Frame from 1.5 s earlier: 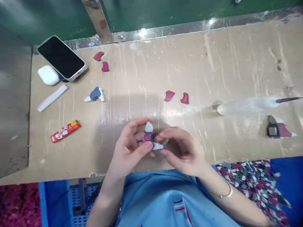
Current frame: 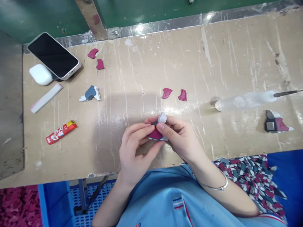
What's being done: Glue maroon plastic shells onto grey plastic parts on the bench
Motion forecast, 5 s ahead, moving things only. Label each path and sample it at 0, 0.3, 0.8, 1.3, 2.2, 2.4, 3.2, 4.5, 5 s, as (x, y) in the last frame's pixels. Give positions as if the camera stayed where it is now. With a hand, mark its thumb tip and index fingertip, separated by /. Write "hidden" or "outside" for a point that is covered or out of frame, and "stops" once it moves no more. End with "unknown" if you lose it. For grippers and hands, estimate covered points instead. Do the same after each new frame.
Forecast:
grey plastic part with maroon shell: (158, 130) (157, 129) (156, 128) (158, 134) (156, 133) (154, 133) (156, 131) (155, 133) (150, 135)
left hand: (161, 140)/(157, 128) (160, 139)/(157, 129) (158, 134)/(148, 132) (159, 140)/(149, 135) (165, 136)/(141, 139) (168, 137)/(140, 139) (168, 136)/(141, 138) (166, 140)/(140, 141) (167, 144)/(137, 140)
right hand: (155, 124)/(146, 122) (155, 124)/(146, 122) (155, 129)/(144, 127) (159, 132)/(144, 130) (157, 130)/(142, 123) (155, 132)/(140, 125) (154, 132)/(140, 127) (156, 130)/(139, 128) (151, 139)/(137, 134)

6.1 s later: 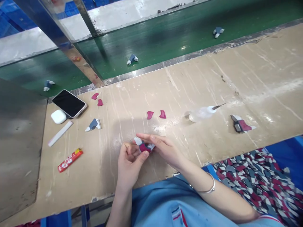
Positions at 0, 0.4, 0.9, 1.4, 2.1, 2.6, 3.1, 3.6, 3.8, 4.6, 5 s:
grey plastic part with maroon shell: (144, 146) (142, 146) (177, 136) (231, 131) (243, 132) stops
clear glue bottle with needle tip: (202, 113) (202, 113) (202, 113) (202, 113) (205, 112) (178, 144) (179, 148) (179, 148) (179, 150) (187, 156) (184, 150)
grey and white plastic part: (133, 59) (133, 59) (133, 59) (124, 57) (150, 148) (141, 151) stops
left hand: (147, 148)/(128, 155) (148, 151)/(127, 156) (128, 85)/(123, 83) (125, 62)/(121, 63) (150, 158)/(147, 136) (152, 155)/(145, 138) stops
right hand: (147, 135)/(134, 135) (143, 144)/(134, 137) (184, 128)/(172, 123) (236, 131)/(236, 119) (205, 104)/(190, 118) (168, 150)/(167, 140) (166, 154)/(169, 143) (165, 156)/(167, 144) (164, 155)/(168, 145) (171, 163)/(171, 148) (168, 157)/(168, 143)

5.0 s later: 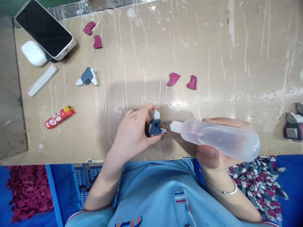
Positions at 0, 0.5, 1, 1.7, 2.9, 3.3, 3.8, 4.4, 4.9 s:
clear glue bottle with needle tip: (218, 138) (214, 138) (275, 82) (285, 83) stops
grey and white plastic part: (155, 126) (155, 126) (151, 128) (154, 129) (154, 127) (154, 127) (153, 131) (153, 129) (161, 129)
maroon plastic shell: (192, 83) (192, 83) (192, 83) (198, 82) (155, 129) (153, 130) (149, 133) (150, 132) (156, 137)
left hand: (160, 133)/(157, 111) (159, 133)/(158, 112) (154, 131)/(148, 109) (156, 132)/(154, 112) (155, 134)/(154, 110) (165, 134)/(151, 111) (159, 138)/(149, 112) (158, 135)/(149, 120) (158, 137)/(143, 131)
right hand: (196, 144)/(197, 124) (195, 141)/(197, 125) (272, 90)/(264, 82) (202, 87)/(184, 84) (166, 138)/(150, 129) (164, 140)/(153, 131) (155, 144)/(168, 138) (156, 142)/(169, 143) (165, 132)/(152, 125)

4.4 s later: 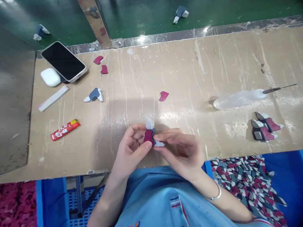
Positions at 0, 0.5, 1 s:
grey and white plastic part: (151, 136) (157, 135) (158, 135)
maroon plastic shell: (149, 137) (153, 141) (158, 141)
left hand: (155, 139)/(147, 129) (155, 143)/(143, 137) (157, 138)/(139, 139)
right hand: (154, 147)/(163, 144) (160, 137)/(150, 132) (162, 139)/(152, 131)

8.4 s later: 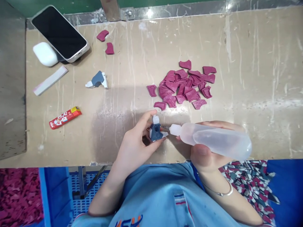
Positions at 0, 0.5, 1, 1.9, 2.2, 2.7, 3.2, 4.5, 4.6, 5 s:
clear glue bottle with needle tip: (213, 139) hidden hidden (219, 144) (266, 110) (289, 106) stops
grey and white plastic part: (156, 131) (156, 130) (156, 130) (158, 130) (161, 129) (170, 133) (160, 131) (160, 128) (161, 128) (173, 131)
maroon plastic shell: (199, 104) (199, 104) (199, 104) (199, 104) (199, 104) (197, 103) (163, 133) (155, 130) (157, 131) (169, 137)

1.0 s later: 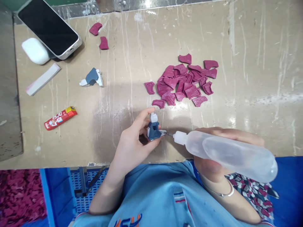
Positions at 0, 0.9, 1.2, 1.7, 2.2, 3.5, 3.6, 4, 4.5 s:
clear glue bottle with needle tip: hidden (220, 144) (270, 106) (297, 102) stops
grey and white plastic part: (154, 129) (155, 130) (159, 130) (167, 134) (156, 132) (157, 128) (158, 129) (171, 131) (169, 129)
maroon plastic shell: (199, 101) (199, 101) (199, 101) (197, 100) (161, 133) (153, 130) (154, 131) (167, 138) (167, 134)
left hand: (160, 137)/(156, 110) (160, 137)/(156, 111) (158, 135)/(153, 111) (160, 133)/(152, 111) (157, 137)/(156, 110) (161, 132)/(150, 109) (160, 134)/(155, 110) (167, 137)/(152, 114) (165, 134)/(149, 126)

